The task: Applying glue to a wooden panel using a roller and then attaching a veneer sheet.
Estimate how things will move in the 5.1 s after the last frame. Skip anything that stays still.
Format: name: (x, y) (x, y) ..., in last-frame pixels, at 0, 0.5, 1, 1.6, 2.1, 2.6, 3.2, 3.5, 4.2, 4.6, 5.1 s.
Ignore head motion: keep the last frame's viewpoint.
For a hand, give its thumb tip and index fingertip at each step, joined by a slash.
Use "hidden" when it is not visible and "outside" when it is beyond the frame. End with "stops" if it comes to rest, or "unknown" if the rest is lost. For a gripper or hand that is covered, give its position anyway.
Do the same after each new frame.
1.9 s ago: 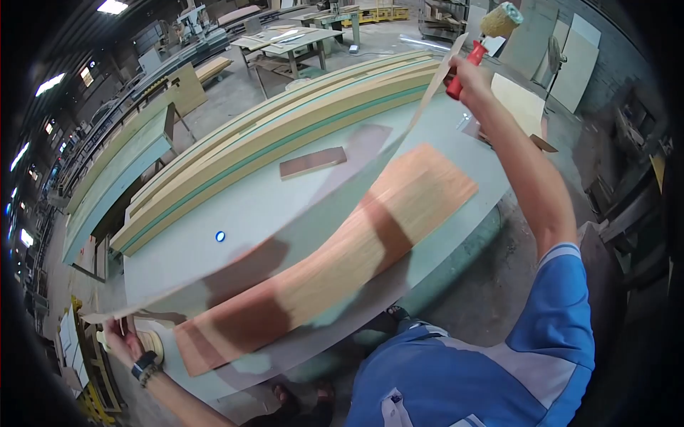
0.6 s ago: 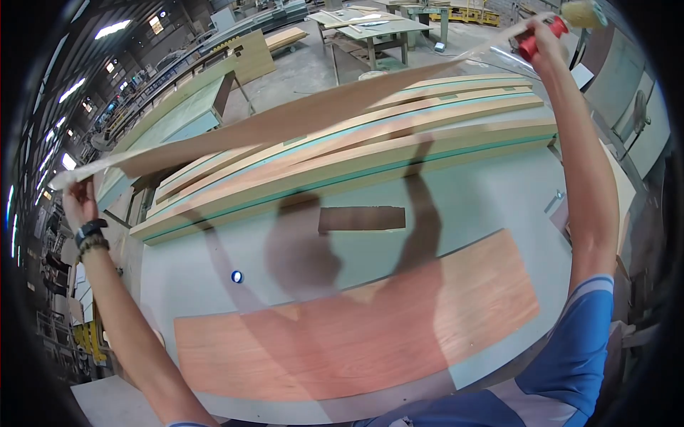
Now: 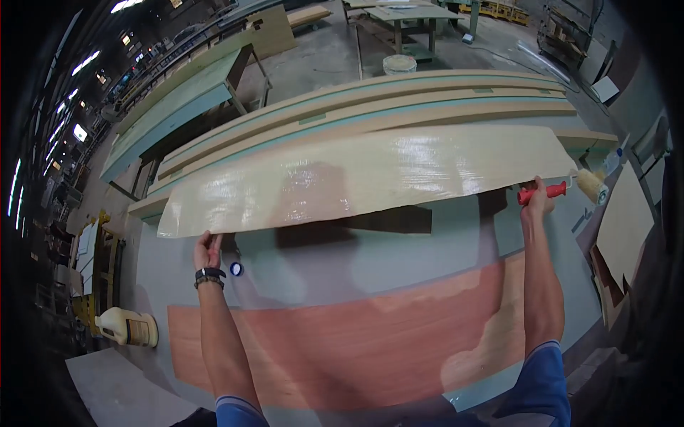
thin pale veneer sheet: (369, 176) (341, 151) stops
red-handled glue roller: (573, 185) (584, 203) (557, 350) (427, 350) (339, 365) (233, 346) (351, 370) (343, 364) (445, 348) (443, 348) (434, 345)
plastic glue jug: (128, 328) (128, 328) (128, 328) (128, 328) (128, 328) (128, 328) (132, 334) (132, 358) (210, 372) (232, 360) (224, 360)
left hand: (206, 230)/(207, 224) (209, 235)/(217, 237) (247, 369)/(240, 363) (300, 373)/(289, 365) (228, 391)/(220, 388) (120, 346)/(123, 337) (105, 321)/(113, 327) (111, 339)/(119, 348) (234, 374)/(224, 367) (271, 366)/(255, 355) (262, 365)/(251, 358)
right hand: (536, 175)/(538, 178) (553, 216)/(550, 213) (511, 363)/(511, 349) (446, 393)/(446, 369) (387, 384)/(374, 373) (268, 369)/(255, 357) (383, 405)/(379, 389) (377, 397)/(372, 382) (452, 398)/(458, 381) stops

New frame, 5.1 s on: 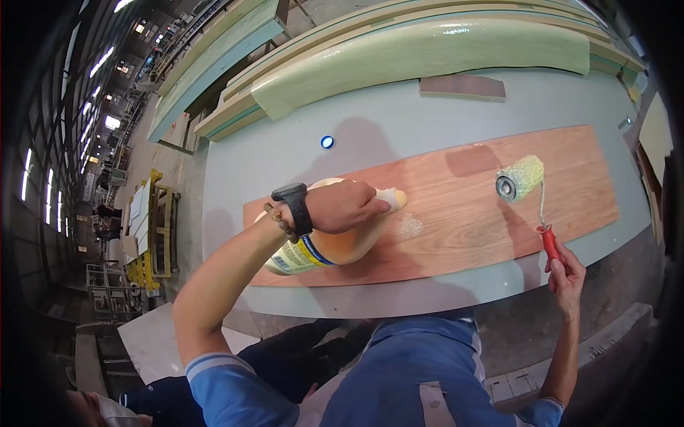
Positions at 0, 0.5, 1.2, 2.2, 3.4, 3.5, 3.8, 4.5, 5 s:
red-handled glue roller: (535, 200) (504, 190) (384, 206) (309, 222) (342, 220) (366, 229) (513, 204) (344, 246) (323, 220)
plastic glue jug: (326, 228) (283, 250) (245, 269) (241, 264) (197, 257) (191, 267) (194, 259) stops
left hand: (387, 204)/(365, 211) (338, 227)/(320, 234) (281, 252)/(270, 258) (246, 253)/(246, 264) (158, 263)/(168, 258) (171, 276)/(166, 276) (115, 278)/(112, 287) (254, 297)/(241, 294) (257, 288)/(245, 288)
right hand: (554, 260)/(555, 240) (533, 252)/(532, 229) (441, 245)/(432, 222) (374, 229)/(355, 212) (391, 220)/(366, 216) (415, 222)/(395, 220) (566, 202)/(554, 196) (383, 237)/(371, 233) (348, 216)/(337, 212)

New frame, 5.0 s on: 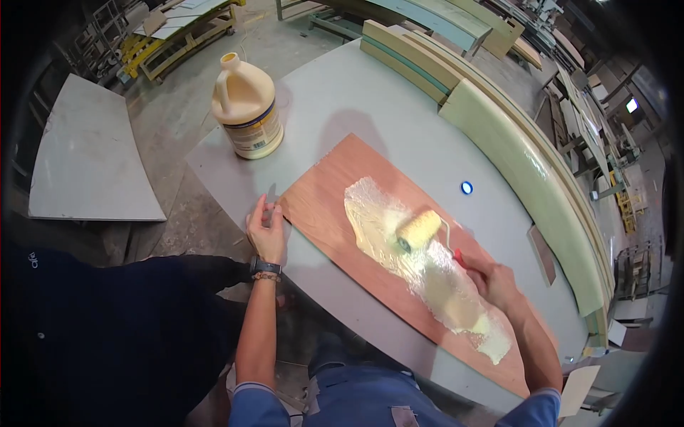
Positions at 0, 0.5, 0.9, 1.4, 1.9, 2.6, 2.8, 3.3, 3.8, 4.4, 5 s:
red-handled glue roller: (438, 242) (402, 186) (362, 140) (487, 254) (366, 148) (334, 166) (381, 204) (413, 284) (313, 214) (329, 189) (324, 202)
left hand: (277, 210)/(263, 195) (280, 209)/(264, 194) (287, 210)/(270, 194) (274, 224)/(256, 207) (286, 229)/(265, 209) (284, 225)/(260, 208) (281, 228)/(256, 213) (274, 227)/(253, 213) (252, 233)/(243, 220) (258, 231)/(246, 218) (258, 230)/(246, 217)
right hand: (465, 265)/(458, 252) (438, 212)/(429, 198) (398, 161)/(390, 151) (514, 272)/(508, 258) (396, 174)/(387, 164) (367, 189)/(356, 179) (418, 225)/(406, 210) (450, 308)/(434, 291) (360, 245)/(343, 225) (368, 219)/(356, 200) (364, 232)/(350, 216)

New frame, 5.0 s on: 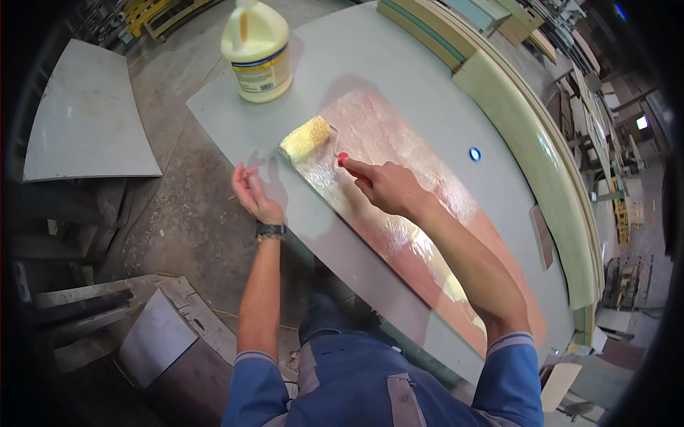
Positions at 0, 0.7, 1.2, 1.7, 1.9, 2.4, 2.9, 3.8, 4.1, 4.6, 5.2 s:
red-handled glue roller: (325, 148) (442, 288) (502, 332) (499, 277) (520, 311) (437, 161) (536, 299) (479, 211) (394, 106) (472, 211) (428, 165)
left hand: (253, 176)/(242, 163) (260, 319)/(254, 310) (265, 312)/(261, 305) (332, 292)/(317, 282) (363, 281)/(341, 266) (383, 282)/(359, 263) (370, 274)/(348, 258) (383, 283)/(349, 259) (392, 293)/(358, 269) (379, 285)/(350, 263) (392, 287)/(360, 265)
right hand: (365, 182)/(352, 165) (471, 320)/(461, 303) (517, 354)/(514, 341) (517, 307)/(514, 294) (534, 328)/(531, 316) (469, 184)/(458, 169) (548, 314)/(546, 301) (504, 241)/(497, 223) (422, 123)/(411, 112) (502, 235)/(493, 220) (458, 192)/(448, 177)

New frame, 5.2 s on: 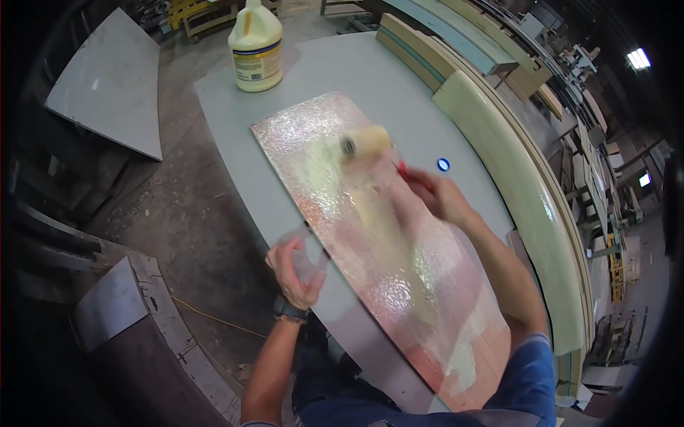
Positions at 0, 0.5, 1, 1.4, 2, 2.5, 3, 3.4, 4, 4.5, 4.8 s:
red-handled glue roller: (384, 155) (386, 178) (485, 388) (502, 404) (518, 388) (509, 335) (515, 355) (486, 361) (319, 155) (337, 197) (453, 358)
left hand: (325, 271)/(297, 240) (319, 263)/(292, 230) (311, 243)/(293, 219) (293, 241)/(279, 219) (233, 383)/(219, 364) (318, 410)/(298, 392) (322, 422)/(301, 400) outside (194, 383)/(173, 370) (199, 367)/(182, 354) (251, 375)/(233, 359)
right hand: (415, 186)/(406, 171) (415, 206)/(405, 192) (499, 407)/(498, 392) (511, 423)/(512, 411) (526, 402)/(527, 392) (524, 354)/(520, 342) (521, 383)/(523, 370) (501, 380)/(500, 368) (356, 180)/(342, 166) (377, 226)/(360, 206) (477, 385)/(471, 370)

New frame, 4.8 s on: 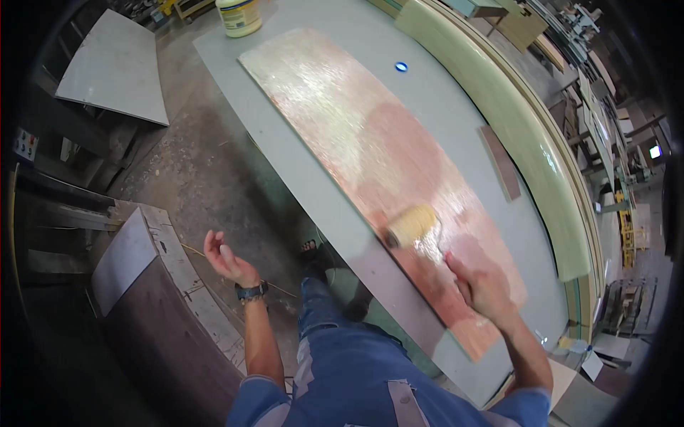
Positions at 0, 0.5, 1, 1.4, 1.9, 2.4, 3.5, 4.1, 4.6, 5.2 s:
red-handled glue roller: (429, 241) (405, 220) (253, 53) (284, 65) (339, 105) (389, 171) (472, 339) (469, 328) (469, 296) (467, 294)
left hand: (222, 245)/(210, 232) (229, 251)/(214, 236) (179, 284)/(168, 278) (183, 254)/(173, 247) (191, 241)/(183, 233) (208, 213)/(204, 201) (231, 204)/(228, 192) (277, 269)/(268, 249) (261, 259)/(252, 245) (260, 231)/(246, 220)
right hand: (462, 281)/(452, 257) (442, 259)/(429, 236) (273, 64)/(268, 61) (302, 70)/(299, 69) (374, 131)/(359, 113) (423, 225)/(414, 199) (485, 366)/(484, 347) (485, 360)/(486, 342) (481, 327)/(483, 310) (484, 319)/(480, 300)

